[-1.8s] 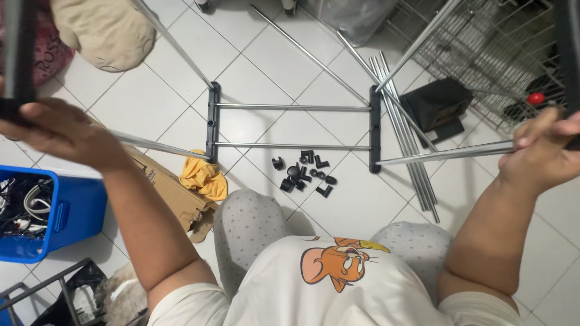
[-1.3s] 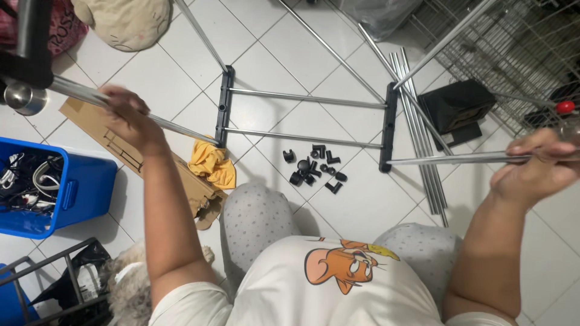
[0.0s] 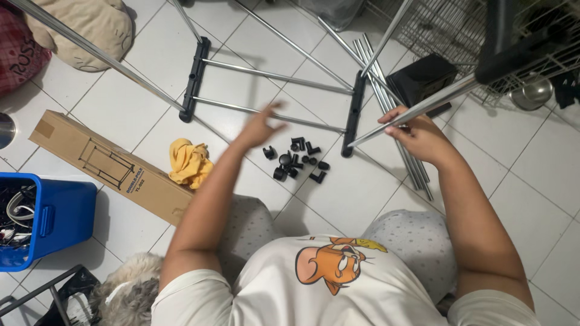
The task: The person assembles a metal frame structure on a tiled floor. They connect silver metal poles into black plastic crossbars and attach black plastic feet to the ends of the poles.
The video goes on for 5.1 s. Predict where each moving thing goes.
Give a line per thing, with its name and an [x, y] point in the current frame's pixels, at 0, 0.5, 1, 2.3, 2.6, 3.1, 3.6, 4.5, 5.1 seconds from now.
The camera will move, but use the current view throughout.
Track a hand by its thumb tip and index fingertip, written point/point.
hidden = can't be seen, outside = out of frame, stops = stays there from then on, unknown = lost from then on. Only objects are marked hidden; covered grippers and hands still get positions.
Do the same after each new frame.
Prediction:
black plastic connector: hidden hidden hidden hidden hidden hidden [292, 158] [311, 149] [322, 161]
left hand: [284, 124]/[276, 101] [451, 147]/[439, 59] [523, 63]/[518, 36] [496, 79]/[484, 41] [434, 106]/[421, 67] [280, 155]/[279, 148] [298, 171]/[299, 160] [305, 141]/[319, 146] [320, 164]/[320, 158]
right hand: [386, 130]/[383, 122] outside outside [451, 66]/[440, 66] [434, 87]/[425, 87] [340, 185]/[339, 172] [321, 172]/[323, 161] [399, 174]/[403, 156] [403, 167]/[406, 156]

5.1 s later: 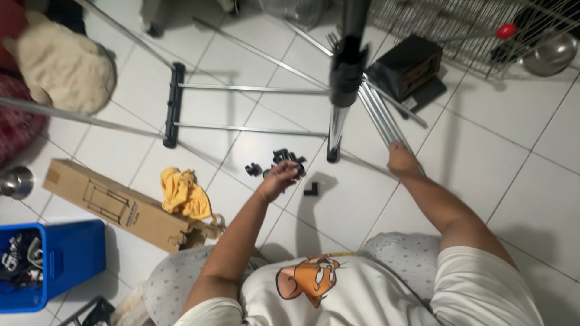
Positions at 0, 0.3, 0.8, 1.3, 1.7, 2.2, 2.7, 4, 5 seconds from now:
black plastic connector: [297, 168] [308, 165] [280, 105] [268, 120] [257, 121] [280, 124] [288, 123] [274, 150] [279, 135]
silver metal pole: hidden [372, 116] [368, 120] [393, 142] [431, 93] [435, 56] [497, 85] [391, 123] [361, 155]
left hand: [295, 172]/[296, 165] [307, 170]/[311, 159] [285, 123]/[278, 89] [272, 124]/[271, 107] [267, 122]/[268, 116] [303, 127]/[296, 122] [309, 126]/[306, 115] [289, 154]/[280, 157] [287, 139]/[284, 136]
right hand: [390, 160]/[393, 147] [393, 153]/[393, 150] [390, 178]/[389, 166] [421, 189]/[415, 186] [422, 188]/[419, 180] [395, 116]/[395, 117] [387, 107]/[385, 107] [374, 155]/[375, 154] [367, 195]/[369, 190]

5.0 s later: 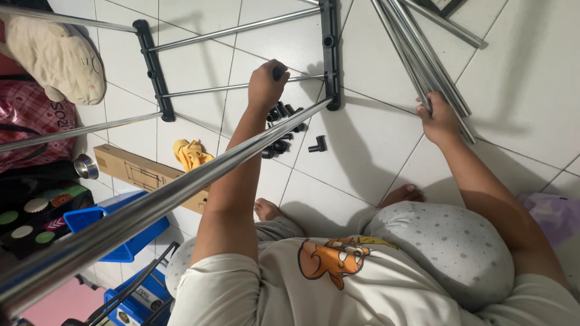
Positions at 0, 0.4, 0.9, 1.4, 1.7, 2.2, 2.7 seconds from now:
black plastic connector: [277, 72] [300, 63] [309, 57] [315, 54] [316, 51] [240, 67] [70, 75]
silver metal pole: [401, 53] [398, 60] [392, 44] [383, 39] [383, 35] [389, 11] hidden
left hand: [288, 74]/[284, 71] [309, 67]/[308, 43] [321, 56]/[317, 36] [328, 56]/[319, 46] [327, 52]/[319, 44] [250, 64]/[248, 55] [81, 78]/[62, 44]
right hand: [419, 107]/[422, 100] [415, 109]/[420, 103] [419, 107]/[424, 107] [416, 105]/[419, 109] [417, 103]/[422, 107] [436, 98]/[441, 97] unknown

